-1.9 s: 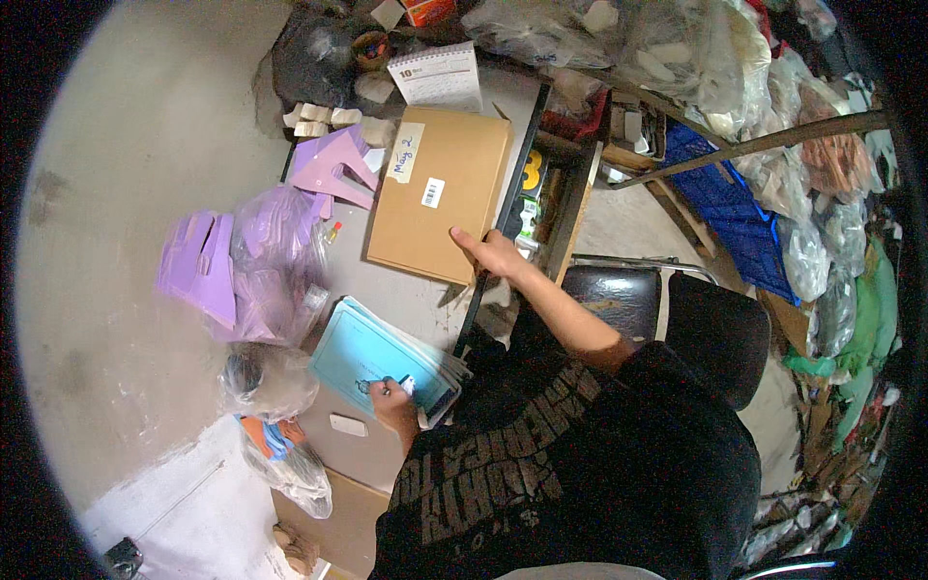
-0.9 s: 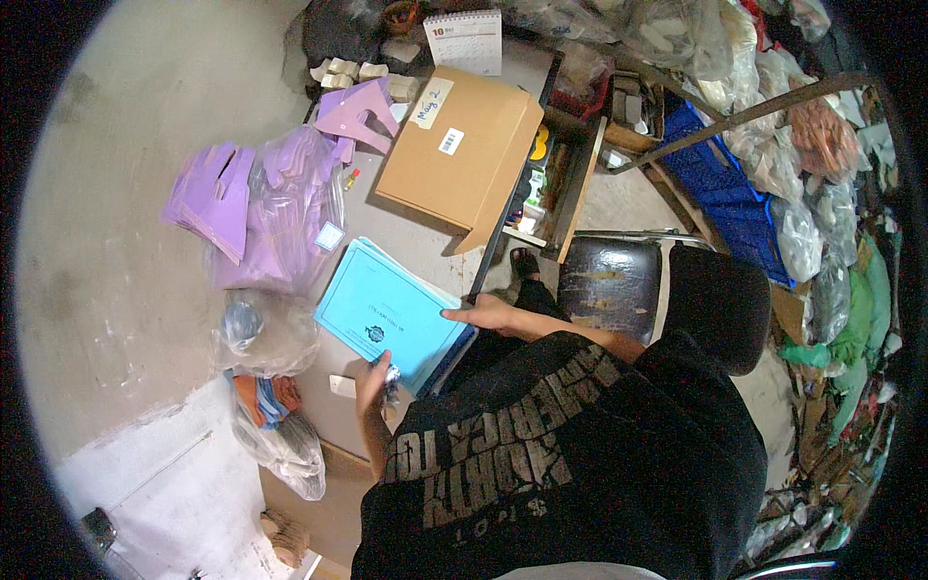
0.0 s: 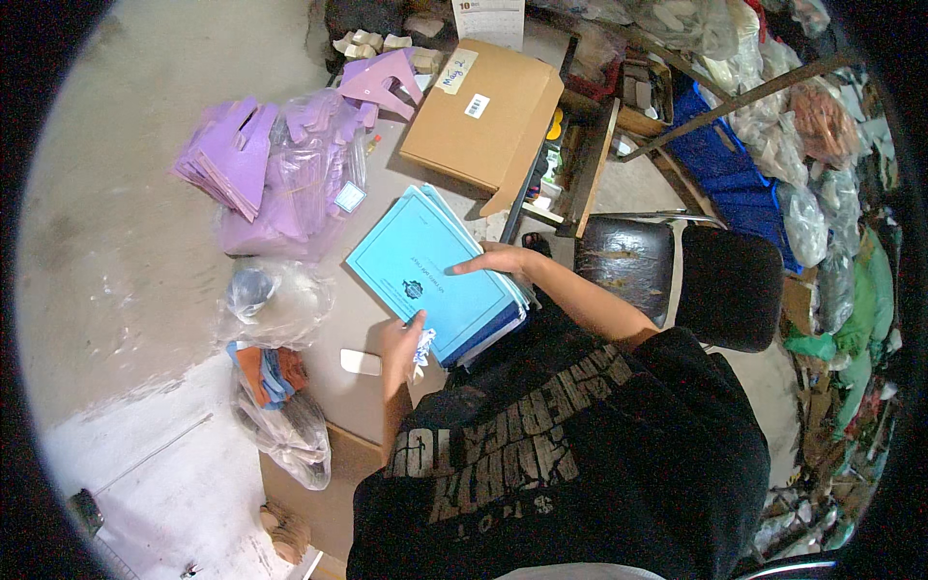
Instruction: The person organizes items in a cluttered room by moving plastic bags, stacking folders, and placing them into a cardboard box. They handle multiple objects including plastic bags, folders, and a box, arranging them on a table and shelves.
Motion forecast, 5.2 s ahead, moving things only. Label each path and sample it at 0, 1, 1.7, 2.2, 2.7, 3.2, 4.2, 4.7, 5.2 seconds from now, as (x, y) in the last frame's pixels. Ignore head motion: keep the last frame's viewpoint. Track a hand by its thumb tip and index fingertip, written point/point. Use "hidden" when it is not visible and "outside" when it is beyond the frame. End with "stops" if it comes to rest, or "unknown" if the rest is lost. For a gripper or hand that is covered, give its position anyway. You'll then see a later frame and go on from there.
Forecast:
stack of blue folders: (435, 275) (474, 235) (485, 186) (566, 173) (614, 156) (578, 136) (571, 152) (572, 159) (570, 149)
crumpled blue-white wrapper: (423, 349) hidden (422, 296) (467, 223) hidden hidden hidden hidden hidden
left hand: (423, 315)/(423, 323) (378, 265)/(423, 252) (407, 241)/(407, 215) (478, 174)/(470, 160) (429, 192)/(413, 201) (431, 198)/(405, 198) (412, 242)/(388, 241) (409, 241)/(384, 239) unknown
right hand: (455, 275)/(455, 259) (515, 266)/(512, 212) (556, 201)/(532, 158) (611, 169)/(594, 165) (633, 157)/(639, 158) (589, 133)/(596, 131) (563, 126)/(565, 128) (559, 123)/(561, 113) (566, 118)/(575, 106)

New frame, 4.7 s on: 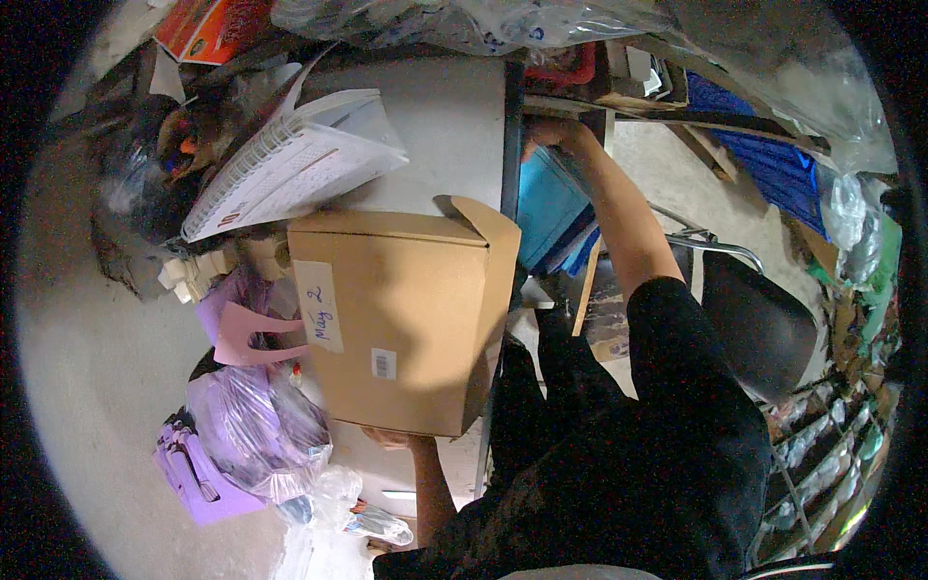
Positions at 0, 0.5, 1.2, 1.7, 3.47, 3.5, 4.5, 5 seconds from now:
stack of blue folders: (551, 203) (545, 201) (538, 186) (540, 195) (537, 172) (537, 172) hidden hidden
wooden desk drawer: (568, 254) (568, 254) (568, 254) (568, 254) (568, 254) (568, 254) (496, 212) hidden
right hand: (520, 152)/(518, 121) (529, 145)/(538, 116) (542, 231)/(553, 236) (539, 247)/(556, 247) (548, 224)/(552, 226) (551, 231)/(562, 227) (509, 184)/(489, 182) (531, 239)/(524, 231)

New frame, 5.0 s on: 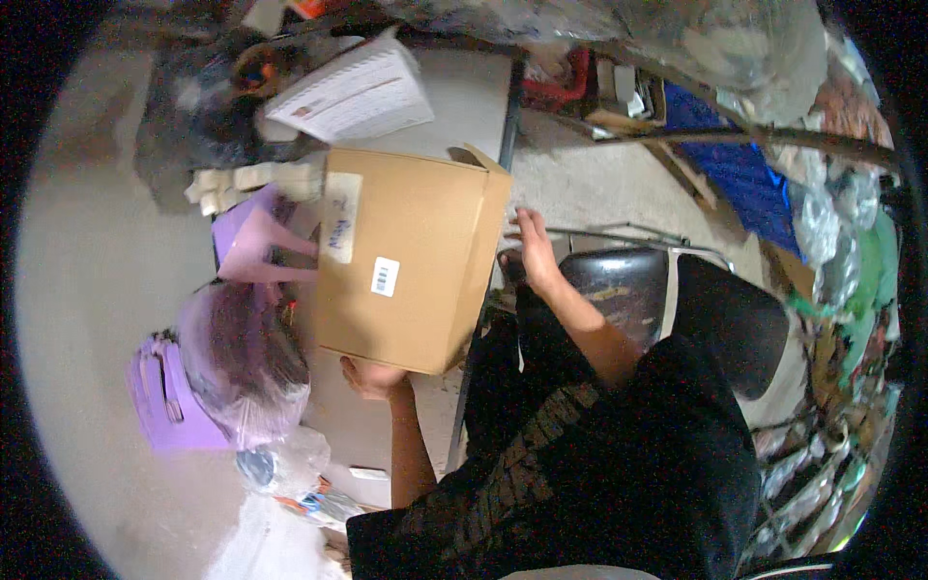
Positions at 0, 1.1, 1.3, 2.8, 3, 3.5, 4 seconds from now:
brown cardboard box: (406, 258) (408, 245) (404, 227) (429, 139) stops
spiral desk calendar: (355, 94) (377, 88) (356, 78) (292, 321) stops
bunch of purple cut-out pieces: (261, 241) (261, 241) (261, 241) (244, 237) (244, 231) (253, 215) (189, 236)
left hand: (378, 337)/(356, 343) (433, 327)/(411, 322) (439, 311)/(427, 303) (401, 366)/(409, 361) (398, 369)/(406, 359) (395, 366)/(402, 355) (395, 354)/(405, 344)
right hand: (521, 212)/(515, 211) (443, 99)/(446, 73) (428, 73)/(423, 60) (247, 212)/(242, 189) (263, 253)/(241, 193) (256, 237)/(241, 172) (219, 219)/(185, 186)

